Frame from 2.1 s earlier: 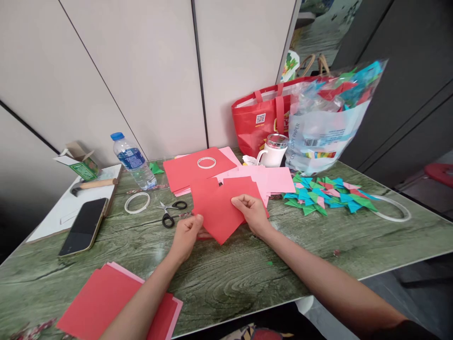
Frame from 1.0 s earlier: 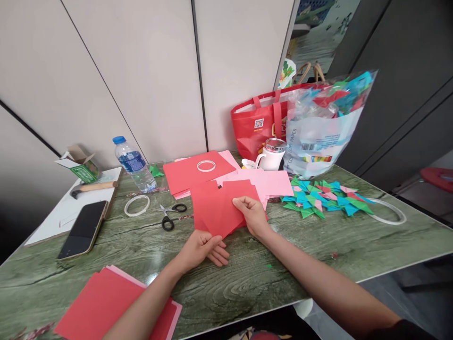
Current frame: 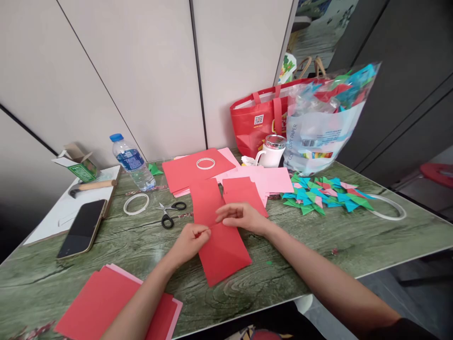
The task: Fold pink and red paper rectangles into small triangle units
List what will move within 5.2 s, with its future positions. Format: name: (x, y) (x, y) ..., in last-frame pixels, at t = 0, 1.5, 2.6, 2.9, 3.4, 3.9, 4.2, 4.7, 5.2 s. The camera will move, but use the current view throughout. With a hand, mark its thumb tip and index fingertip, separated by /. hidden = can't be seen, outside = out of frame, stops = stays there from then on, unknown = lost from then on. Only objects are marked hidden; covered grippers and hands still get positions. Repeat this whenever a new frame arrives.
red paper rectangle: (223, 251) (236, 218) (250, 197) stops
red paper rectangle: (206, 200) (206, 200) (207, 203) (201, 200) (206, 216) (220, 225) stops
left hand: (211, 232)/(197, 241) (208, 223)/(209, 229) (209, 225)/(212, 224) (177, 204)/(181, 203) (192, 211)/(177, 192) unknown
right hand: (223, 224)/(217, 215) (240, 194)/(238, 197) (223, 221)/(216, 216) (227, 211)/(223, 211) (224, 214)/(225, 214) (225, 210)/(226, 210) (225, 210)/(224, 201) (225, 210)/(221, 204) (225, 211)/(222, 204)

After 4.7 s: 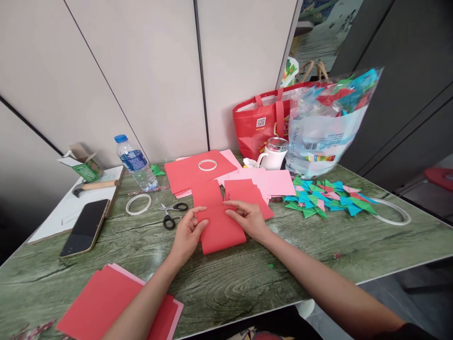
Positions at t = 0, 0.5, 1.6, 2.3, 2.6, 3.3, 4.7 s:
red paper rectangle: (221, 229) (221, 229) (222, 229) (221, 232) (222, 232) (220, 231) (216, 211)
left hand: (210, 221)/(206, 210) (209, 221)/(206, 209) (209, 221)/(206, 209) (209, 221)/(208, 211) (210, 222)/(210, 213) (212, 223)/(209, 209) (216, 227)/(214, 223)
right hand: (227, 212)/(223, 205) (228, 212)/(224, 206) (228, 212)/(226, 206) (226, 213)/(223, 209) (224, 214)/(222, 211) (222, 213)/(221, 216) (230, 199)/(228, 201)

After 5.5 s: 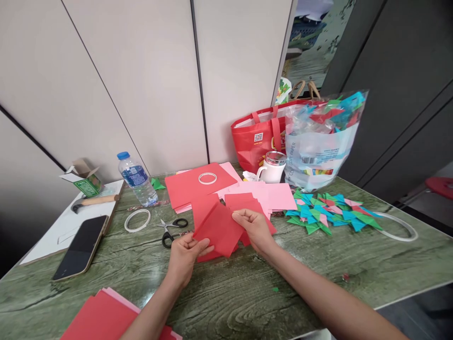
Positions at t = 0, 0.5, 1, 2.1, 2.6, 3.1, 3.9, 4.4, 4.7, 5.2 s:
red paper rectangle: (220, 229) (221, 226) (222, 228) (220, 224) (214, 226) (235, 274) (235, 281) (234, 263) (240, 250) (250, 215)
left hand: (211, 240)/(209, 234) (206, 236)/(208, 240) (203, 234)/(206, 242) (224, 247)/(229, 259) (202, 232)/(208, 232) (224, 255)/(225, 283) (227, 261)/(225, 289) (220, 248)/(219, 266) (219, 245)/(217, 263) (218, 255)/(216, 233)
right hand: (234, 215)/(232, 216) (235, 214)/(233, 215) (235, 214)/(233, 216) (236, 214)/(234, 216) (227, 222)/(228, 225) (226, 242)/(219, 230) (231, 231)/(229, 230) (225, 233)/(232, 238) (230, 222)/(234, 227) (258, 196)/(258, 186)

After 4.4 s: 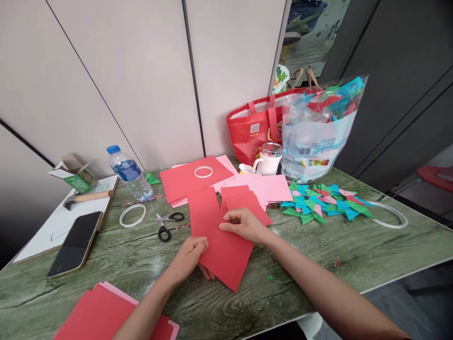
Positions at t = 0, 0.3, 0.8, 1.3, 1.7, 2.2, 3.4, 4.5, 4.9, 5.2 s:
red paper rectangle: (228, 255) (233, 242) (245, 208) (248, 203) stops
red paper rectangle: (204, 212) (204, 212) (204, 212) (206, 213) (201, 207) (204, 231) (210, 241) (211, 242) (213, 245) (213, 246)
left hand: (214, 241)/(214, 258) (214, 238)/(212, 255) (213, 248)/(211, 226) (211, 244)/(212, 229) (180, 216)/(178, 211) (196, 224)/(193, 208) (199, 227)/(199, 218) (199, 228)/(199, 223) (202, 230)/(201, 223) (203, 231)/(203, 226)
right hand: (220, 226)/(228, 231) (225, 215)/(229, 220) (254, 189)/(253, 179) (224, 254)/(213, 233) (222, 225)/(215, 224) (221, 224)/(223, 226) (222, 223)/(217, 219) (221, 225)/(217, 221) (220, 225)/(217, 225) (220, 226)/(216, 225)

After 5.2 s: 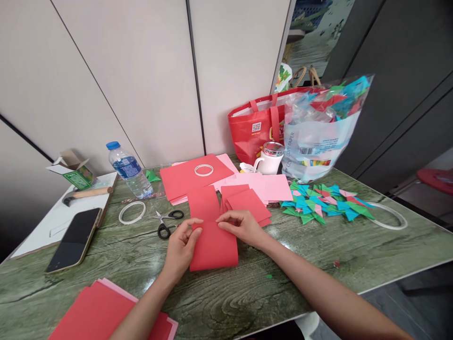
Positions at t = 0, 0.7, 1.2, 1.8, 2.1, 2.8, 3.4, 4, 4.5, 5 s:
red paper rectangle: (213, 245) (216, 237) (212, 228) (213, 222) (214, 223) (214, 224) (212, 225) (213, 222) (212, 220) (220, 250)
left hand: (203, 229)/(202, 224) (207, 231)/(203, 218) (215, 237)/(216, 233) (208, 231)/(211, 229) (203, 228)/(206, 229) (194, 225)/(200, 227) (216, 237)/(225, 260) (221, 242)/(226, 258) (206, 230)/(213, 241) (209, 234)/(198, 251)
right hand: (220, 225)/(215, 224) (222, 218)/(222, 221) (226, 212)/(226, 216) (229, 209)/(228, 213) (229, 209)/(228, 214) (229, 209)/(229, 213) (230, 208)/(229, 211) (231, 207)/(231, 210) (231, 207)/(231, 210) (220, 229)/(216, 208)

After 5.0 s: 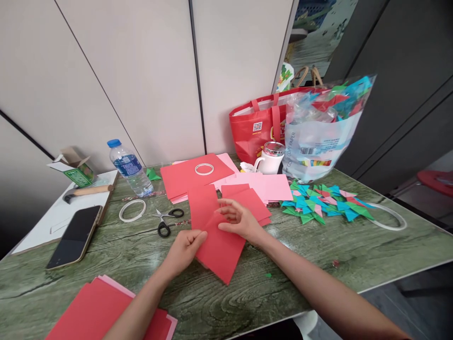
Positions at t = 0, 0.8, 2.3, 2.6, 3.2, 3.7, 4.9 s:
red paper rectangle: (220, 247) (224, 270) (241, 211) (250, 204) stops
red paper rectangle: (202, 203) (202, 203) (202, 203) (206, 215) (198, 213) (198, 217) (207, 234)
left hand: (209, 233)/(198, 249) (215, 247)/(197, 257) (210, 245)/(209, 226) (206, 235)/(208, 237) (178, 216)/(167, 208) (189, 222)/(179, 201) (200, 225)/(192, 211)
right hand: (219, 228)/(217, 207) (229, 230)/(228, 234) (239, 202)/(233, 198) (226, 217)/(225, 213) (223, 224)/(218, 224) (218, 230)/(223, 234) (219, 225)/(217, 212)

